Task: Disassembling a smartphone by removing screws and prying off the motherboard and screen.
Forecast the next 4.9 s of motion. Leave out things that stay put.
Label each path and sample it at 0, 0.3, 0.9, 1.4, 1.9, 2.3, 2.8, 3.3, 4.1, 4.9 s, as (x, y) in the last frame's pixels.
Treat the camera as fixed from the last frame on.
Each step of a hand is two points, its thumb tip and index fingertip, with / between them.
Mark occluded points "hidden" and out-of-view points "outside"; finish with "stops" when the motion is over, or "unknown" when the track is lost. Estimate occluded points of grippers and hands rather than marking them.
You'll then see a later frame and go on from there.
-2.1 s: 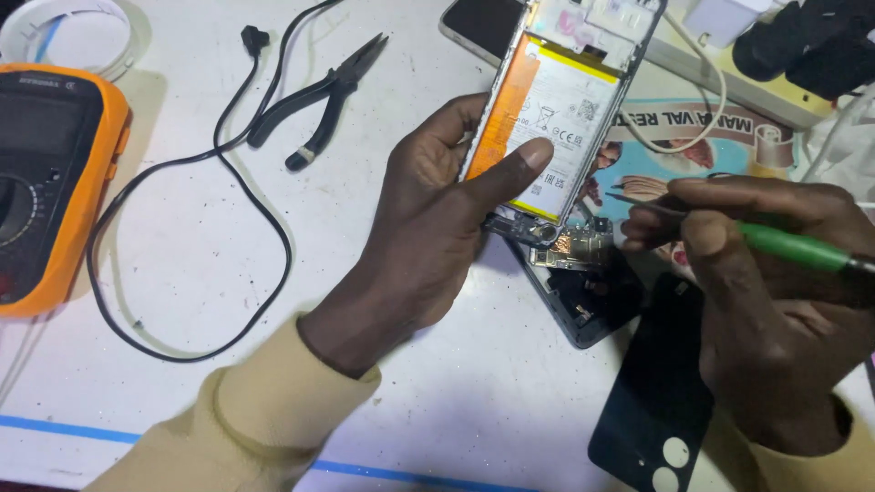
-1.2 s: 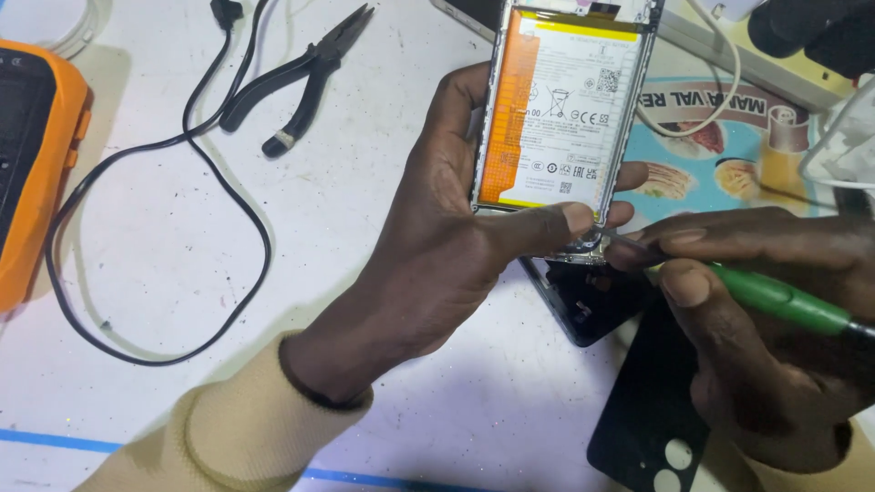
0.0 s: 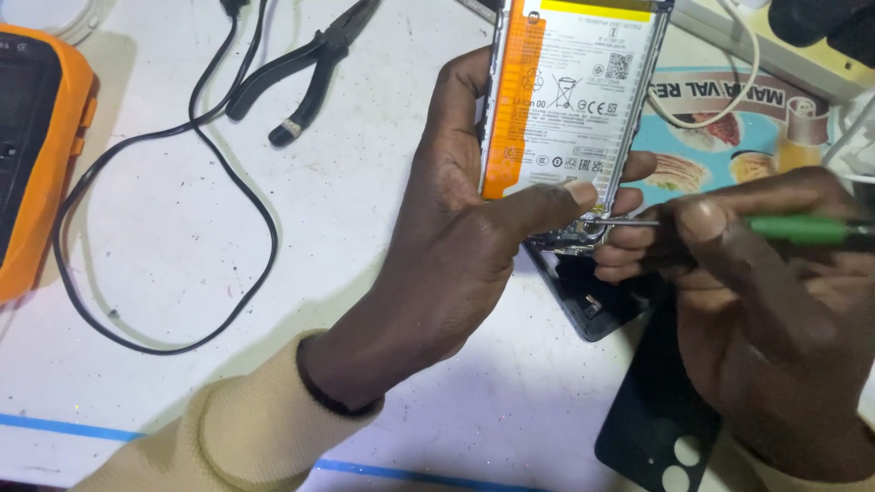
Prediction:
opened smartphone with battery and screen: (574, 93) (570, 99) (565, 105) (578, 111) (586, 116) (585, 120) (564, 115) (563, 110) (569, 117) (567, 108)
green-handled screwdriver: (779, 228) (735, 208) (779, 244) (762, 223) (733, 203) (724, 199) (797, 193) (749, 275) (694, 265) (798, 223)
small dark circuit board: (566, 236) (566, 237) (567, 236) (573, 243) (577, 249) (580, 249) (566, 237) (563, 235) (572, 244) (641, 214)
left hand: (605, 201)/(548, 62) (591, 204)/(540, 82) (589, 193)/(545, 92) (591, 199)/(554, 95) (591, 210)/(554, 105) (594, 214)/(555, 106) (585, 176)/(545, 101) (561, 139)/(545, 109) (565, 161)/(543, 120) (557, 149)/(538, 105)
right hand: (694, 200)/(690, 197) (677, 200)/(655, 202) (717, 219)/(710, 206) (692, 205)/(700, 205) (666, 189)/(630, 191) (669, 182)/(641, 206) (749, 169)/(738, 180) (676, 223)/(658, 202) (585, 260)/(656, 207) (678, 221)/(742, 162)

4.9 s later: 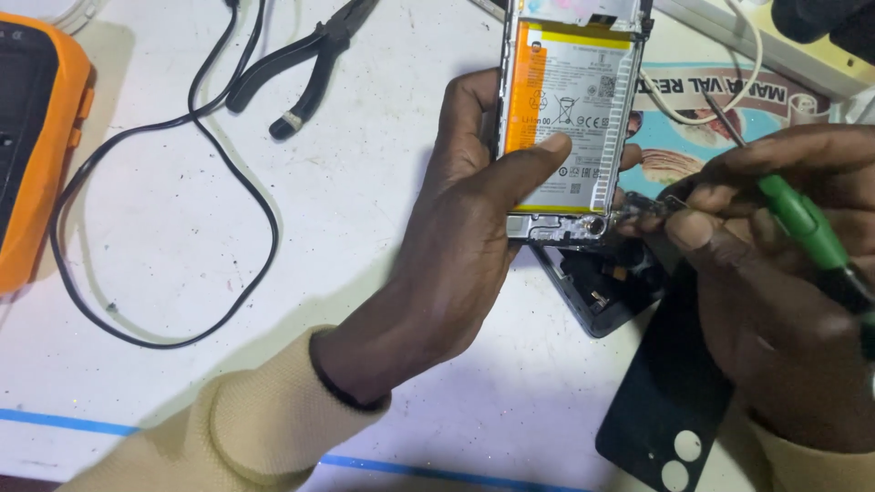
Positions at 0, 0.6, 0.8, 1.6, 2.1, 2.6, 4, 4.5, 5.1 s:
opened smartphone with battery and screen: (570, 101) (555, 89) (577, 98) (588, 114) (693, 99) (727, 90) (678, 112) (648, 120) (647, 134)
green-handled screwdriver: (800, 219) (731, 252) (726, 263) (785, 220) outside outside (827, 134) (855, 134) outside
small dark circuit board: (643, 209) (611, 237) hidden hidden hidden hidden hidden hidden hidden
left hand: (560, 142)/(541, 99) (554, 126)/(539, 70) (578, 145)/(561, 74) (614, 156)/(566, 108) (765, 126)/(713, 43) outside/(772, 67) (703, 14)/(725, 71) (751, 25)/(634, 47) outside/(799, 67)
right hand: (680, 217)/(745, 158) (643, 233)/(659, 207) (632, 237)/(675, 204) (724, 198)/(741, 167) (815, 76)/(768, 95) (822, 56)/(768, 72) (742, 84)/(755, 79) (741, 107)/(737, 68) outside/(837, 74)

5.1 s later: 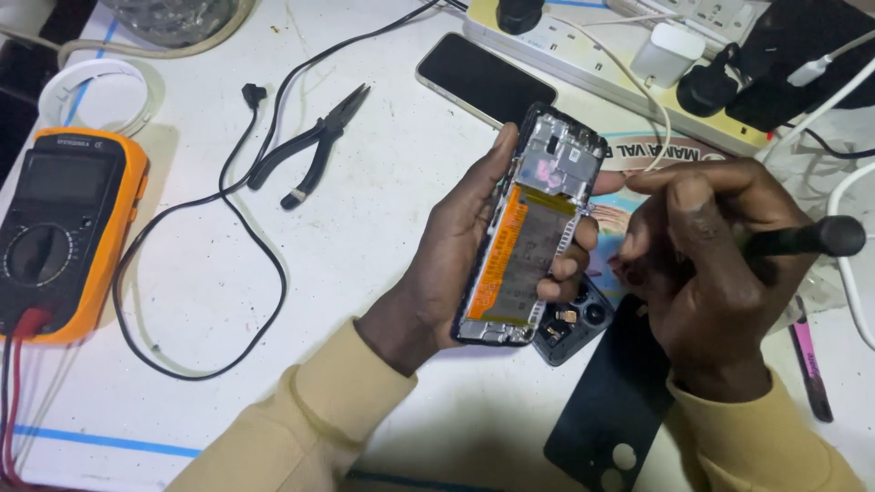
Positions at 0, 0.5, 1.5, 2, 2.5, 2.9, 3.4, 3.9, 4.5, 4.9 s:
opened smartphone with battery and screen: (530, 225) (552, 239) (547, 246) (509, 192) (515, 198) (515, 200) (515, 201) (536, 186) (527, 203) (516, 180)
green-handled screwdriver: (766, 243) (765, 228) (706, 217) (619, 229) (622, 232) (623, 231) (624, 232) (651, 211) (645, 213) (635, 215)
left hand: (505, 132)/(626, 181) (520, 139)/(655, 202) (539, 158)/(623, 228) (486, 140)/(485, 144) (488, 143)/(493, 144) (492, 145)/(496, 148) (488, 145)/(498, 149) (535, 188)/(515, 129) (455, 139)/(561, 152) (440, 111)/(583, 140)
right hand: (684, 180)/(644, 188) (713, 153)/(687, 188) (638, 167)/(630, 184) (557, 208)/(552, 200) (559, 211)/(558, 202) (559, 214)/(559, 202) (558, 214)/(561, 203) (583, 197)/(586, 209) (581, 212)/(585, 229) (570, 198)/(576, 220)

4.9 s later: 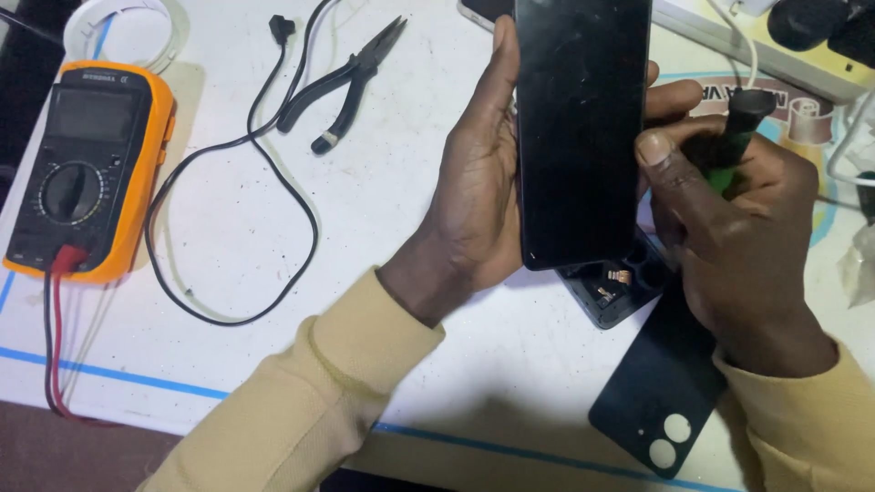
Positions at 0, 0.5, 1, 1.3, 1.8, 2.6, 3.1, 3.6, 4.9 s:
opened smartphone with battery and screen: (581, 120) (568, 123) (554, 102) (544, 103) (545, 106) (649, 200) (658, 215) (669, 209) (659, 241)
green-handled screwdriver: (725, 161) (688, 181) (704, 187) (683, 212) (670, 224) outside outside outside outside
left hand: (502, 30)/(663, 73) (500, 35)/(629, 73) (461, 15)/(631, 25) (439, 7)/(615, 4) (438, 1)/(613, 3) (610, 78)/(752, 117) (613, 78)/(773, 152) (688, 72)/(723, 23) (653, 123)/(719, 237)
right hand: (644, 142)/(648, 169) (615, 159)/(613, 156) (611, 179)/(618, 179) (576, 239)/(604, 170) (563, 263)/(605, 168) (787, 127)/outside (782, 130)/(866, 248) (771, 141)/(869, 244) (709, 146)/(863, 188)

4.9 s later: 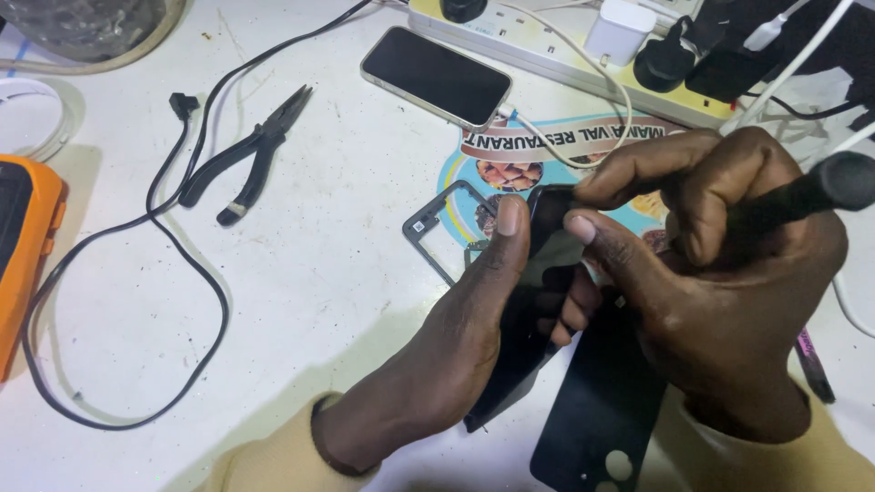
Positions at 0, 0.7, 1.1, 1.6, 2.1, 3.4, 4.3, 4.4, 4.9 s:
green-handled screwdriver: (752, 219) (744, 162) (784, 129) (779, 130) (766, 136) (738, 141) (717, 152) (706, 155) (736, 145)
left hand: (504, 199)/(592, 292) (486, 180)/(611, 215) (497, 181)/(609, 210) (524, 192)/(610, 224) (529, 198)/(603, 219) (554, 236)/(610, 207) (555, 235)/(619, 223) (559, 240)/(615, 235) (525, 206)/(599, 226)
right hand: (569, 208)/(689, 244) (850, 93)/(741, 135) (727, 123)/(729, 121) (714, 132)/(744, 119) (695, 140)/(721, 130) (694, 145)/(696, 172) (678, 159)/(679, 185) (678, 163)/(681, 191) (684, 148)/(680, 152)

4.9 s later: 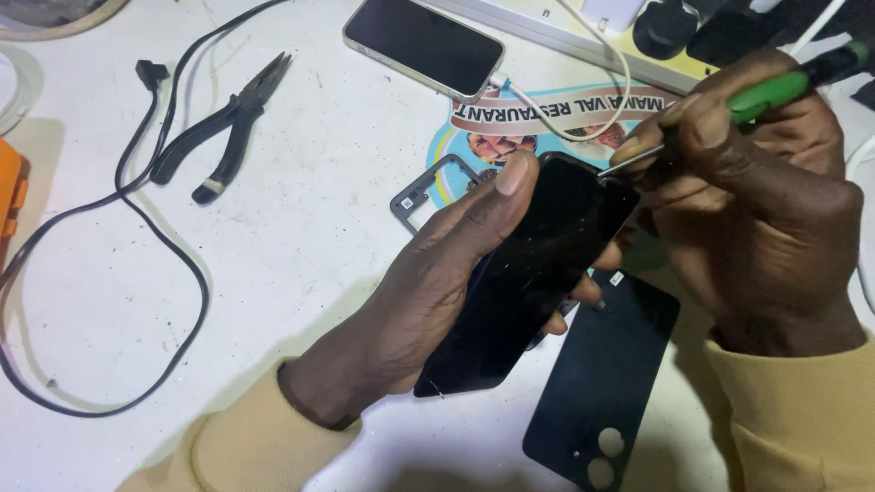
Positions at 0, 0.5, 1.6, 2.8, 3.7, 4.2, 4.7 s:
opened smartphone with battery and screen: (530, 273) (532, 276) (539, 296) (542, 351) (537, 288) stops
green-handled screwdriver: (749, 105) (758, 129) (771, 135) (782, 149) (820, 104) (836, 102) (760, 128)
left hand: (522, 173)/(600, 197) (514, 167)/(601, 165) (556, 212)/(612, 202) (620, 278)/(581, 318) (530, 188)/(610, 199) (544, 187)/(600, 204) (556, 212)/(603, 190)
right hand: (693, 109)/(687, 115) (692, 132)/(709, 125) (701, 152)/(658, 157) (714, 189)/(714, 178) (770, 99)/(757, 88) (765, 102)/(694, 148) (670, 154)/(700, 156)

